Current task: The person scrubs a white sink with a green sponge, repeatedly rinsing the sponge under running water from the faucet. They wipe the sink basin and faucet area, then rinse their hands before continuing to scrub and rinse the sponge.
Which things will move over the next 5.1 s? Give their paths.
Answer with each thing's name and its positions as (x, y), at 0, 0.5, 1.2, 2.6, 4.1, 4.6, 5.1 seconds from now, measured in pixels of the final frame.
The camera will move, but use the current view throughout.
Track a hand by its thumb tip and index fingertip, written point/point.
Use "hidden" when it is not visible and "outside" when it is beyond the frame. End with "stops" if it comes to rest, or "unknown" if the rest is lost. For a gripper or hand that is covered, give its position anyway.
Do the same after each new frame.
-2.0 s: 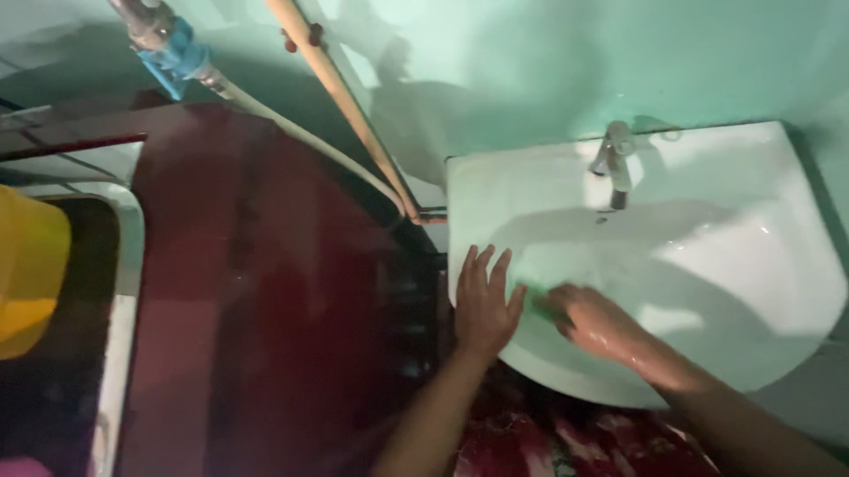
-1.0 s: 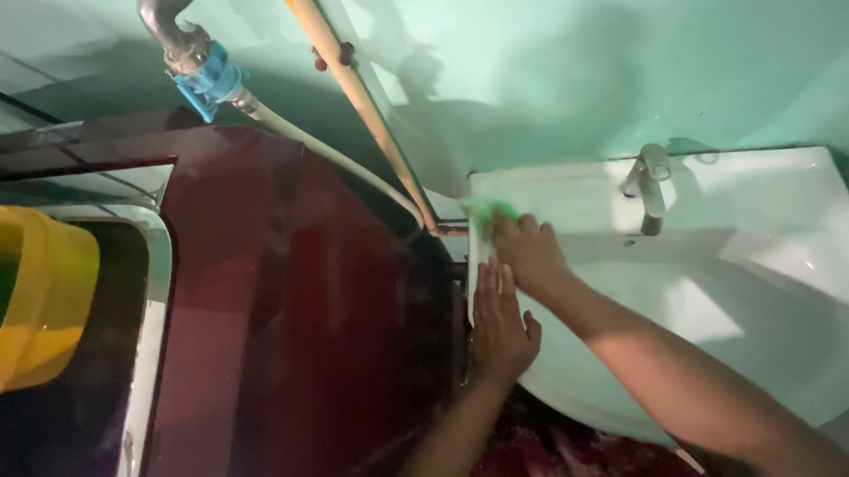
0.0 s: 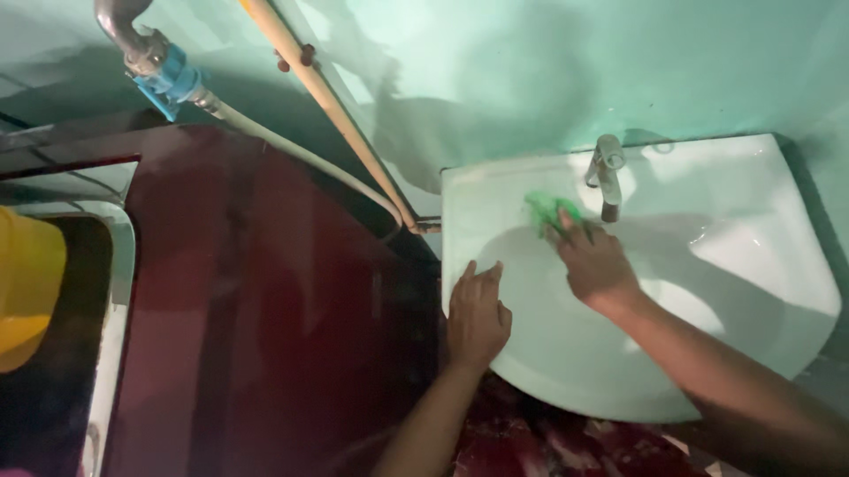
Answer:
green mesh scrubbing sponge: (553, 212) (607, 297) stops
left hand: (496, 304)/(492, 261) (502, 304)/(503, 278) (506, 303)/(508, 284) (503, 301)/(507, 286) (509, 295)/(512, 278) (500, 267)/(501, 241) (498, 266)/(490, 227)
right hand: (576, 262)/(548, 222) (611, 263)/(610, 243) (611, 164)/(609, 143) (620, 151)/(616, 142) (593, 230)/(593, 240) (749, 189)/(734, 185) (640, 202)/(657, 162)

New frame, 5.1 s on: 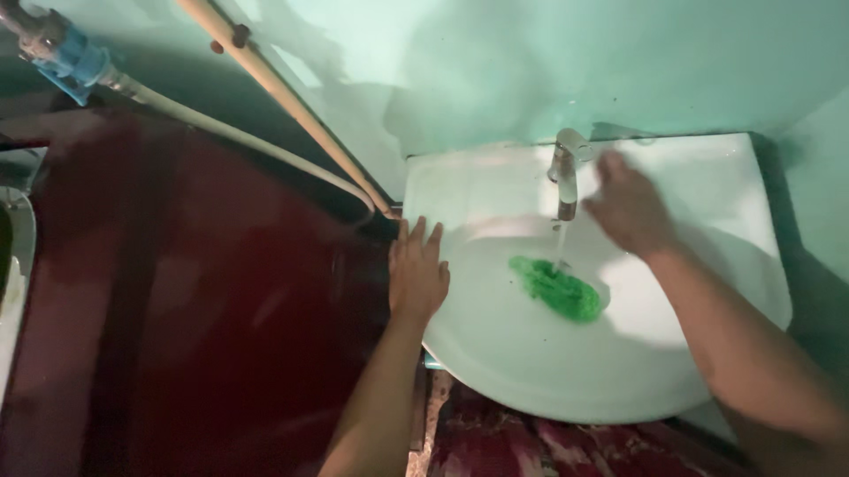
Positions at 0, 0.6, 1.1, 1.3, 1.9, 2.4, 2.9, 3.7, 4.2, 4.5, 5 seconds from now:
left hand: (445, 265)/(438, 226) (580, 222)/(585, 238) (578, 221)/(575, 235) (579, 220)/(575, 239) (564, 233)/(563, 243) (505, 233)/(514, 240) (518, 252)/(527, 251) (564, 250)/(558, 254) (547, 246)/(541, 259) (557, 290)/(543, 254) (502, 294)/(501, 268)
right hand: (592, 202)/(611, 162) (612, 190)/(651, 150) (603, 200)/(604, 179) (572, 158)/(580, 140) (595, 175)/(596, 164) (559, 237)/(550, 236) (627, 211)/(625, 218) (593, 194)/(635, 157) (555, 234)/(548, 234) (571, 220)/(567, 228) (654, 161)/(638, 159)

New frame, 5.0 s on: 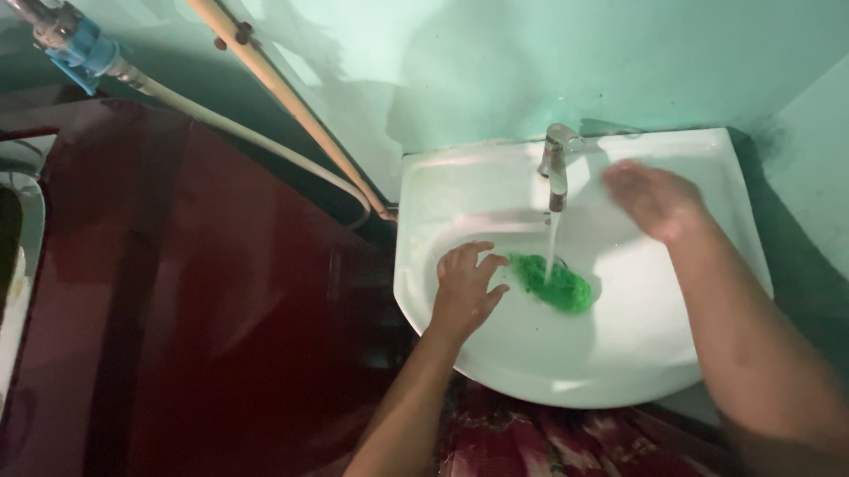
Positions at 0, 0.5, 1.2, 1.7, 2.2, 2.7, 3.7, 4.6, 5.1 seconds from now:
left hand: (504, 291)/(503, 265) (492, 287)/(493, 254) (494, 245)/(496, 214) (484, 244)/(489, 219) (483, 252)/(484, 253) (484, 257)/(485, 264) (497, 265)/(500, 261) (496, 275)/(497, 262) (498, 267)/(494, 241)
right hand: (652, 163)/(637, 160) (665, 156)/(654, 153) (686, 150)/(676, 151) (563, 218)/(554, 218) (651, 197)/(648, 199) (642, 157)/(629, 156) (556, 229)/(553, 236) (577, 120)/(565, 129) (570, 206)/(561, 208)

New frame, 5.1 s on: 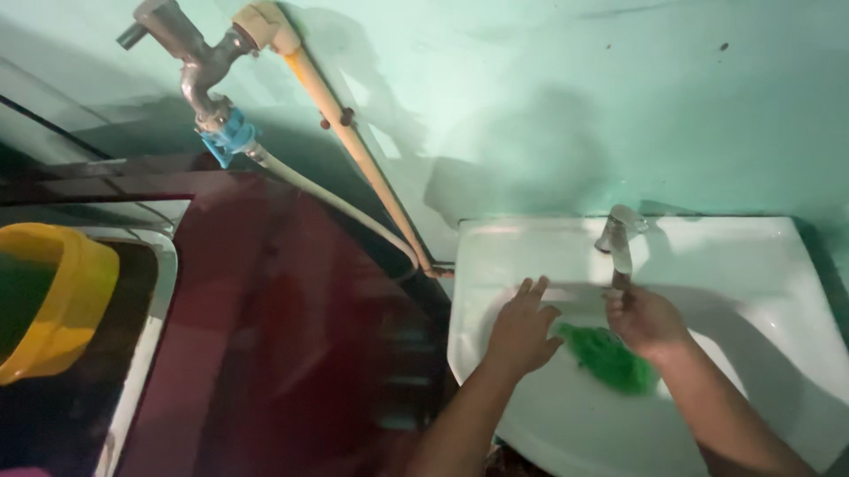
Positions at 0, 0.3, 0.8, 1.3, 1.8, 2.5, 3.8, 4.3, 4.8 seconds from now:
left hand: (558, 342)/(553, 315) (501, 300)/(480, 262) (521, 252)/(470, 228) (590, 335)/(598, 303) (538, 269)/(506, 236) (551, 303)/(517, 247) (534, 335)/(513, 270) (534, 332)/(513, 269) (612, 324)/(612, 318)
right hand: (627, 284)/(616, 285) (566, 294)/(560, 297) (587, 282)/(580, 285) (631, 308)/(621, 310) (625, 196)/(599, 197) (602, 308)/(595, 314) (596, 308)/(594, 317) (636, 212)/(623, 211) (702, 294)/(720, 258)

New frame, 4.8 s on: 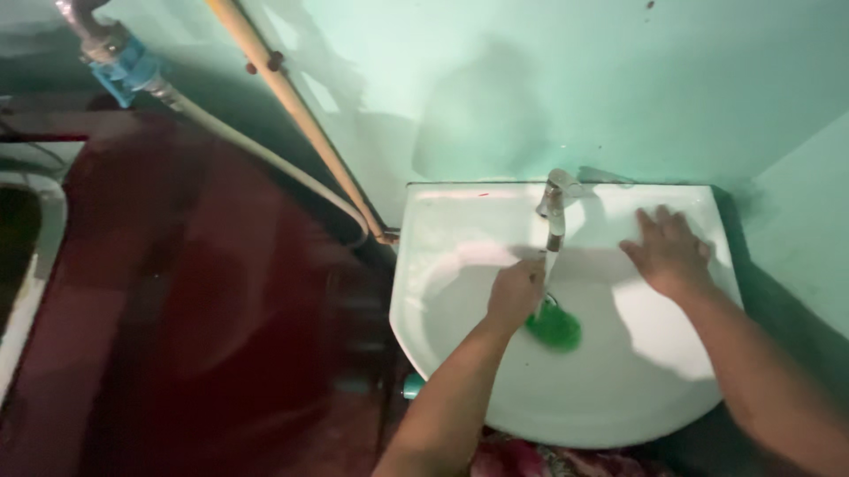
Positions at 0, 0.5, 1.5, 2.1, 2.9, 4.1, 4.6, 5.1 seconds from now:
left hand: (543, 275)/(544, 269) (558, 266)/(563, 271) (543, 288)/(542, 298) (449, 300)/(414, 257) (453, 280)/(413, 239) (474, 250)/(461, 203) (482, 289)/(475, 242) (496, 256)/(485, 206)
right hand: (624, 245)/(642, 212) (628, 252)/(651, 219) (552, 271)/(545, 273) (463, 271)/(444, 266) (499, 252)/(485, 253) (494, 244)/(474, 247) (550, 274)/(543, 275) (521, 255)/(503, 258)

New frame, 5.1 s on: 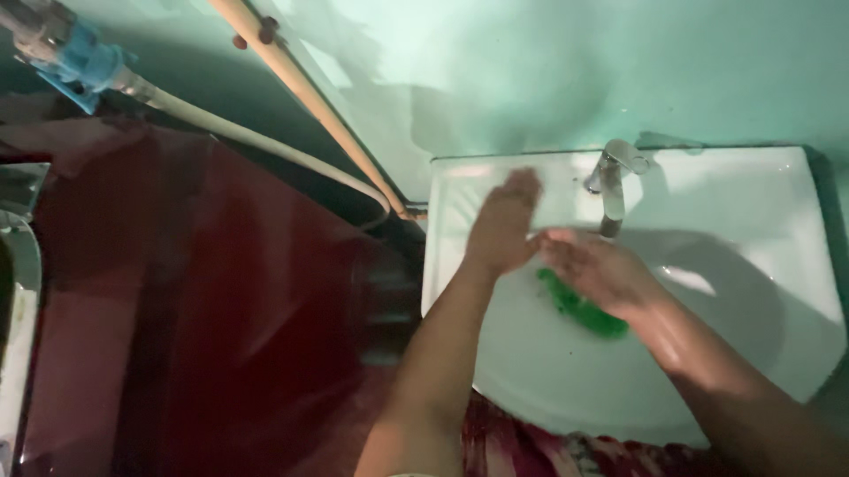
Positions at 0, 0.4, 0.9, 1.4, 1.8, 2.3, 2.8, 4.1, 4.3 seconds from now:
left hand: (543, 237)/(530, 181) (527, 265)/(534, 222) (514, 244)/(472, 183) (600, 260)/(606, 252) (587, 251)/(596, 247) (574, 247)/(588, 253) (633, 233)/(644, 231) (568, 245)/(581, 246) (569, 248)/(585, 250)
right hand: (572, 235)/(549, 238) (604, 252)/(595, 247) (561, 142)/(551, 152) (714, 214)/(713, 204) (667, 205)/(725, 168) (758, 212)/(754, 188) (650, 239)/(661, 193) (672, 218)/(696, 189) (628, 220)/(656, 183)

